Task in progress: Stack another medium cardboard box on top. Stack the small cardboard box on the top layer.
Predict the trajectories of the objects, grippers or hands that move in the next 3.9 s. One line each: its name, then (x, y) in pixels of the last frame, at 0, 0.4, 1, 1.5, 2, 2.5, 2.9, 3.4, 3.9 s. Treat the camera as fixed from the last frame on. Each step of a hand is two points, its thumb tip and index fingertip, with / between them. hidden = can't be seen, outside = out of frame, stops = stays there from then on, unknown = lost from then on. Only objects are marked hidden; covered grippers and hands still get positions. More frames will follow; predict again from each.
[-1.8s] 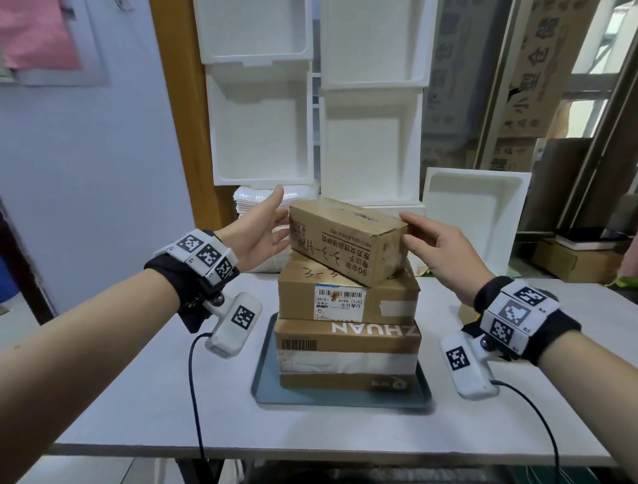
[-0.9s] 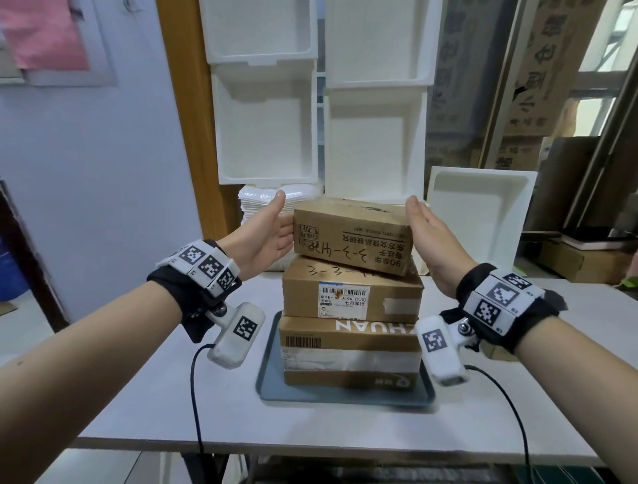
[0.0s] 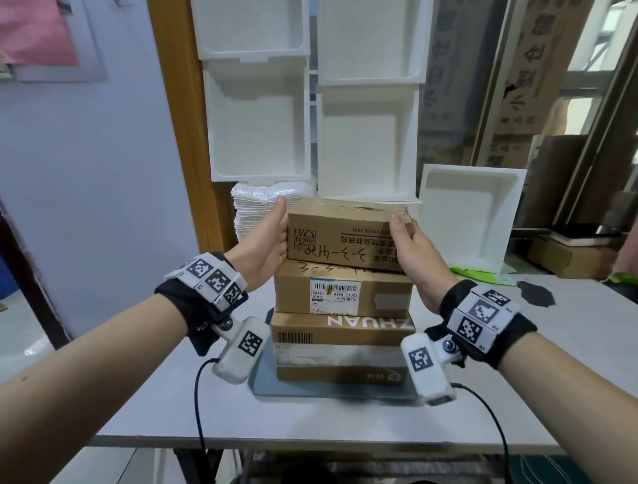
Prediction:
left hand: (283, 199)/(302, 218) (283, 202)/(300, 218) (284, 205)/(299, 217) (275, 195)/(283, 214) (278, 205)/(293, 220) (288, 147)/(288, 170) (346, 133)/(341, 159) (481, 188)/(463, 207) (496, 270)/(478, 283)
right hand: (393, 208)/(401, 211) (389, 217)/(383, 222) (393, 218)/(382, 223) (397, 214)/(391, 220) (392, 214)/(391, 221) (422, 196)/(431, 201) (444, 194)/(450, 198) (504, 235)/(486, 251) (530, 286)/(530, 293)

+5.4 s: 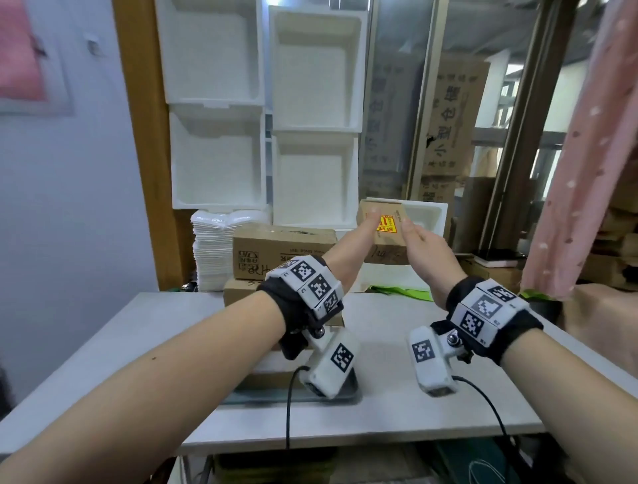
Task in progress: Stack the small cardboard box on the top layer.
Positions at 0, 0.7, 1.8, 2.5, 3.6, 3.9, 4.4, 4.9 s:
small cardboard box with yellow sticker: (385, 231) (295, 212) (292, 225) (294, 220) stops
left hand: (380, 204)/(398, 221) (270, 170)/(272, 204) (279, 178)/(278, 198) (252, 179)/(259, 200) (250, 178)/(247, 205) (252, 184)/(249, 206) (214, 207)/(216, 229) (229, 230)/(246, 248)
right hand: (406, 213)/(391, 224) (309, 182)/(309, 206) (296, 227)/(296, 212) (331, 217)/(330, 200) (301, 200)/(315, 199) (301, 206)/(315, 203) (344, 213)/(349, 215) (339, 245)/(329, 266)

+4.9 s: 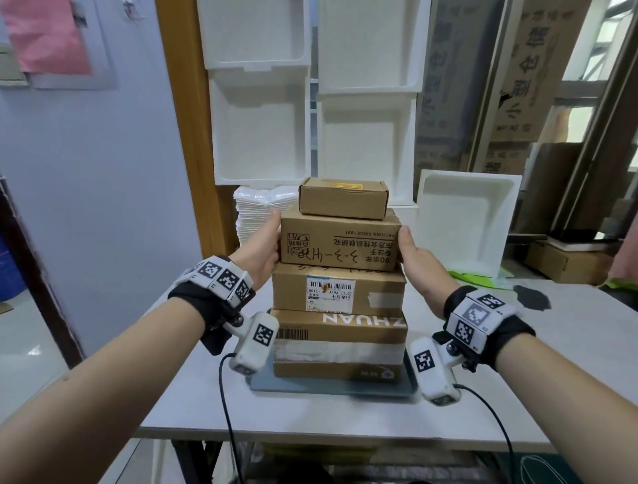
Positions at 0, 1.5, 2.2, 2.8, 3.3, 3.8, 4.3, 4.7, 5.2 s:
medium cardboard box with handwriting: (340, 240) (340, 240) (340, 240) (340, 240) (340, 240) (356, 236) (371, 235) (378, 233) (382, 231)
small cardboard box with yellow sticker: (343, 198) (343, 198) (343, 198) (343, 198) (343, 198) (360, 196) (374, 194) (380, 193) (385, 192)
blue-gray tray: (333, 385) (333, 385) (333, 385) (333, 385) (333, 385) (348, 378) (361, 375) (368, 373) (374, 370)
large ZHUAN cardboard box: (339, 344) (339, 344) (339, 344) (339, 344) (339, 344) (350, 339) (364, 336) (371, 334) (376, 332)
cardboard box with white shipping label: (339, 289) (339, 289) (339, 289) (339, 289) (339, 289) (353, 287) (367, 284) (373, 282) (378, 280)
left hand: (277, 208)/(293, 228) (253, 261)/(268, 286) (268, 288)/(296, 303) (249, 295)/(268, 315) (247, 300)/(261, 324) (264, 298)/(277, 320) (279, 295)/(290, 316) (287, 292)/(295, 314) (294, 291)/(300, 312)
right hand: (403, 227)/(386, 250) (416, 272)/(383, 291) (410, 289)/(379, 308) (414, 299)/(399, 326) (405, 307)/(385, 332) (417, 304)/(395, 328) (430, 303)/(408, 326) (438, 301)/(414, 323) (443, 300)/(421, 321)

